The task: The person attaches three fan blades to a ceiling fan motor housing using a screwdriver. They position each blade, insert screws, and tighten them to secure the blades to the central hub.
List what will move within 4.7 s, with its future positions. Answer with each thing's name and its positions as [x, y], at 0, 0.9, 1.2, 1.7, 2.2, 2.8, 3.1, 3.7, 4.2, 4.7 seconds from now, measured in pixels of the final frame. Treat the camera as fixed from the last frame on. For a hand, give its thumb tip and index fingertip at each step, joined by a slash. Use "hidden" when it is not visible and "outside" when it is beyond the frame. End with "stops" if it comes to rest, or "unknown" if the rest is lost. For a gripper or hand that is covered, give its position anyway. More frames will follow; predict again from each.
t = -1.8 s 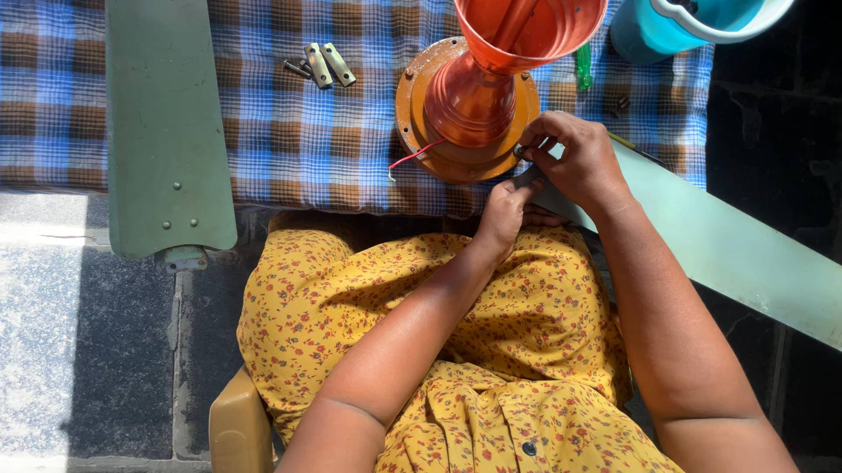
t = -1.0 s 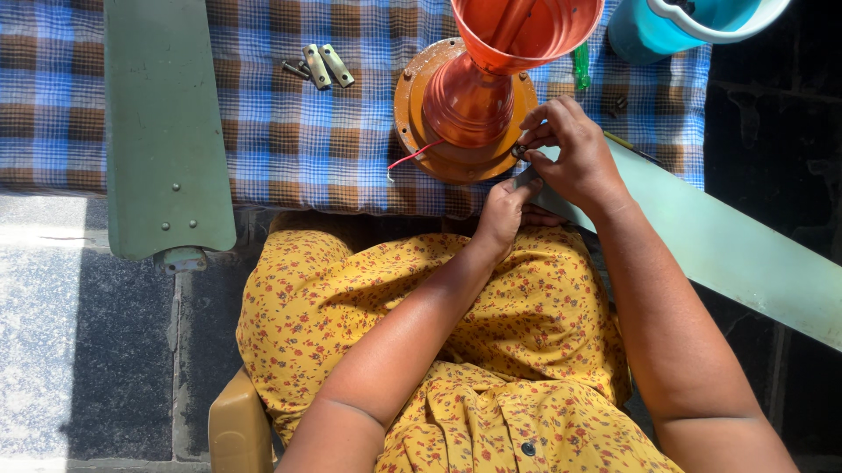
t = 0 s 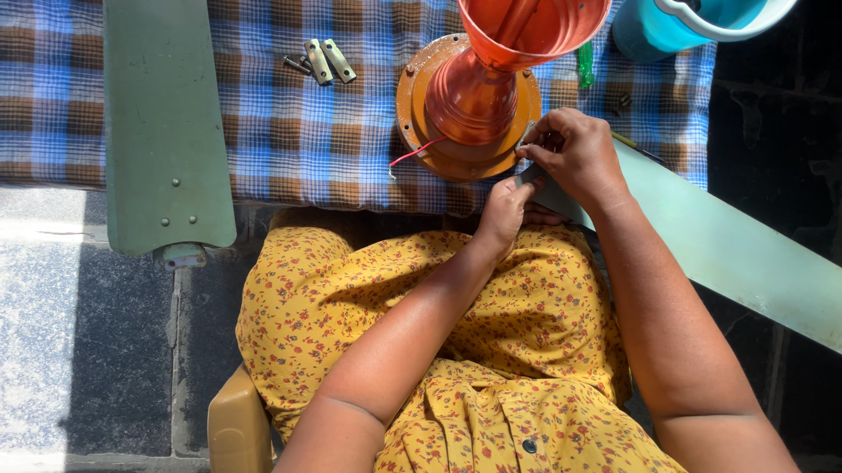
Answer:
right hand: [520, 151]/[536, 141] [522, 142]/[532, 133] [525, 152]/[524, 142] [516, 149]/[542, 142] [524, 148]/[527, 139] [516, 157]/[539, 141] [522, 151]/[535, 140] [540, 130]/[536, 112] [532, 124]/[535, 116] [523, 132]/[551, 126]

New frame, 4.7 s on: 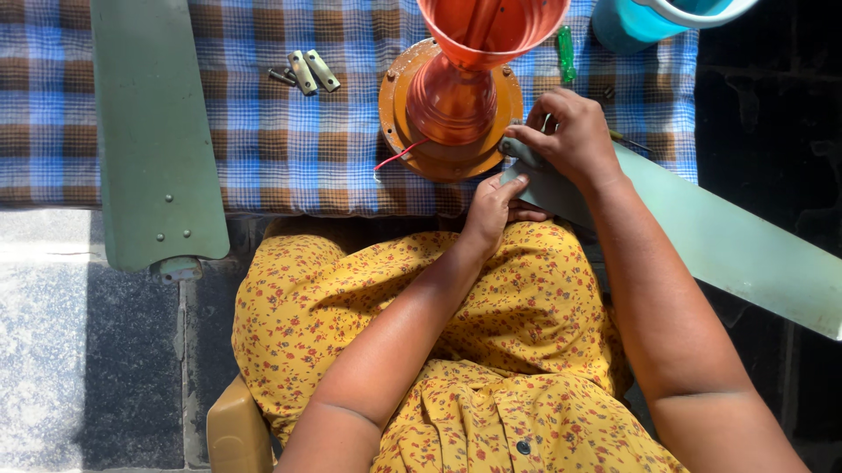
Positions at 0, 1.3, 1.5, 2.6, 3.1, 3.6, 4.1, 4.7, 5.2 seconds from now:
thin yellow screwdriver: [624, 141] [580, 56] [566, 69] [553, 77] [549, 83] stops
right hand: [511, 131]/[538, 124] [567, 74]/[563, 65] [563, 83]/[558, 71] [537, 89]/[555, 85] [535, 91]/[550, 93] [530, 95]/[548, 87] [549, 84]/[551, 82] [539, 84]/[558, 84] [540, 87]/[552, 82]

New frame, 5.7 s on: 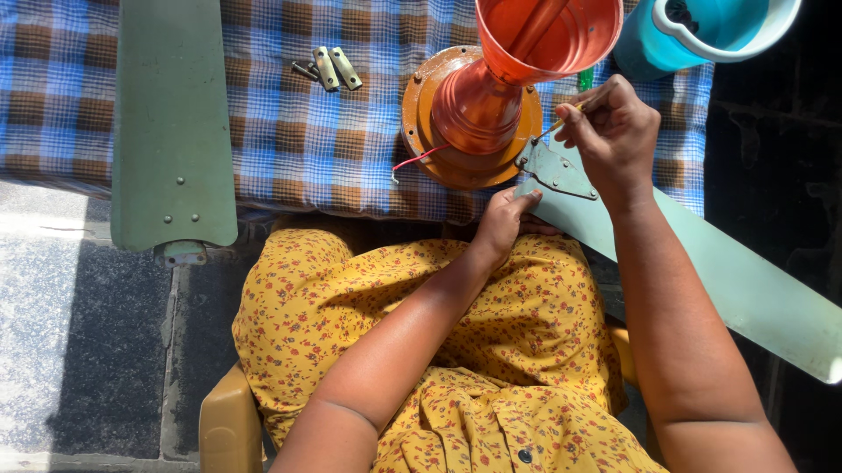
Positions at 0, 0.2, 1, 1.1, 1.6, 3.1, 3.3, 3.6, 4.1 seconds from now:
thin yellow screwdriver: [571, 114] [578, 107] [557, 132] [553, 130] [556, 130] [545, 139] [552, 131] [542, 140] [543, 139]
right hand: [561, 103]/[579, 112] [568, 107]/[582, 100] [555, 137]/[557, 127] [547, 138]/[553, 123] [546, 138]/[552, 130] [546, 146]/[546, 135] [545, 140]/[554, 131] [540, 144]/[546, 135] [538, 134]/[549, 134]

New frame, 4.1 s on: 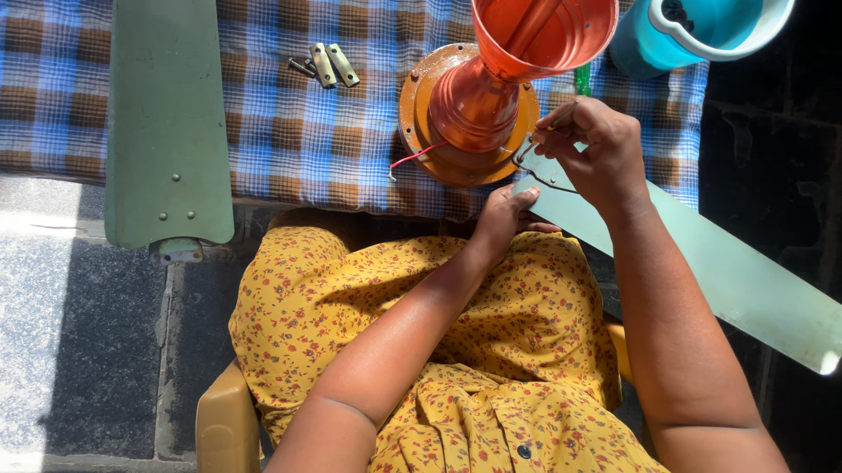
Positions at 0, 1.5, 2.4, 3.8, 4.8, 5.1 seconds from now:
thin yellow screwdriver: [542, 135] [564, 132] [560, 132] [580, 111] [596, 108] [588, 108]
left hand: [532, 188]/[549, 186] [498, 135]/[474, 47] [489, 163]/[474, 44] [490, 162]/[469, 48] stops
right hand: [538, 130]/[548, 130] [561, 140]/[559, 128] [552, 138]/[554, 129] [564, 115]/[573, 109] [580, 110]/[590, 105] [571, 111]/[581, 106]

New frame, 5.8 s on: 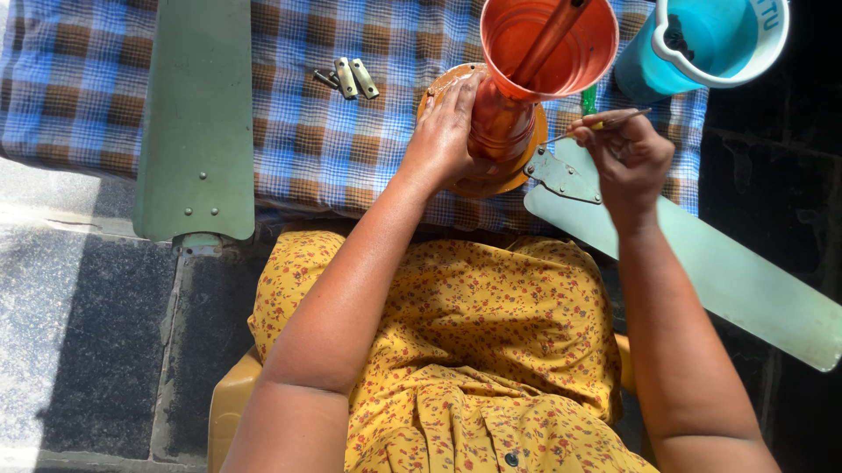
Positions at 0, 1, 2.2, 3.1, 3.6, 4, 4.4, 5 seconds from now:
pale green fan blade: [200, 89] [200, 89] [200, 89] [201, 80] [196, 86] [196, 88] [201, 82] outside
thin yellow screwdriver: [596, 126] [611, 128] [574, 247] [423, 234] [439, 229] [449, 218] [509, 190] [382, 342]
left hand: [497, 171]/[480, 70] [496, 173]/[478, 71] outside [229, 223]/[192, 223] [206, 227]/[187, 235] [214, 236]/[184, 245] [202, 215]/[201, 205] outside
right hand: [580, 127]/[590, 121] [597, 129]/[599, 127] [549, 234]/[544, 236] [398, 229]/[405, 236] [420, 234]/[425, 242] [437, 213]/[434, 222] [485, 181]/[488, 180] [320, 344]/[355, 286]

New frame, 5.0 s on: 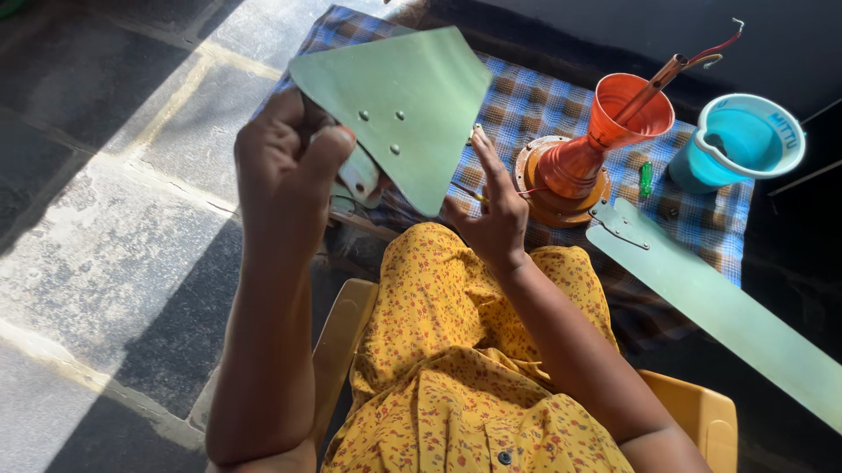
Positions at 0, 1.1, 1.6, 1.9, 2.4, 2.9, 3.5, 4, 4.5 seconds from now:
pale green fan blade: [408, 99] [469, 143] [398, 174] [393, 174] [388, 187] [374, 187] [381, 194] stops
thin yellow screwdriver: [478, 197] [500, 188] [508, 175] [526, 178] [548, 149] [535, 166] [592, 184] [644, 196] [635, 212]
left hand: [343, 135]/[335, 146] [355, 176]/[348, 202] [353, 161]/[330, 176] [347, 161]/[324, 178] [351, 169]/[325, 184] [355, 161]/[326, 168] [360, 168]/[330, 173] [360, 172]/[331, 176] [353, 175]/[324, 177]
right hand: [441, 197]/[480, 146] [478, 166]/[484, 181] [486, 187]/[489, 183] [515, 182]/[519, 163] [532, 142]/[535, 125] [521, 166]/[519, 153] [594, 169]/[587, 172] [647, 198]/[647, 191] [668, 211]/[670, 202]

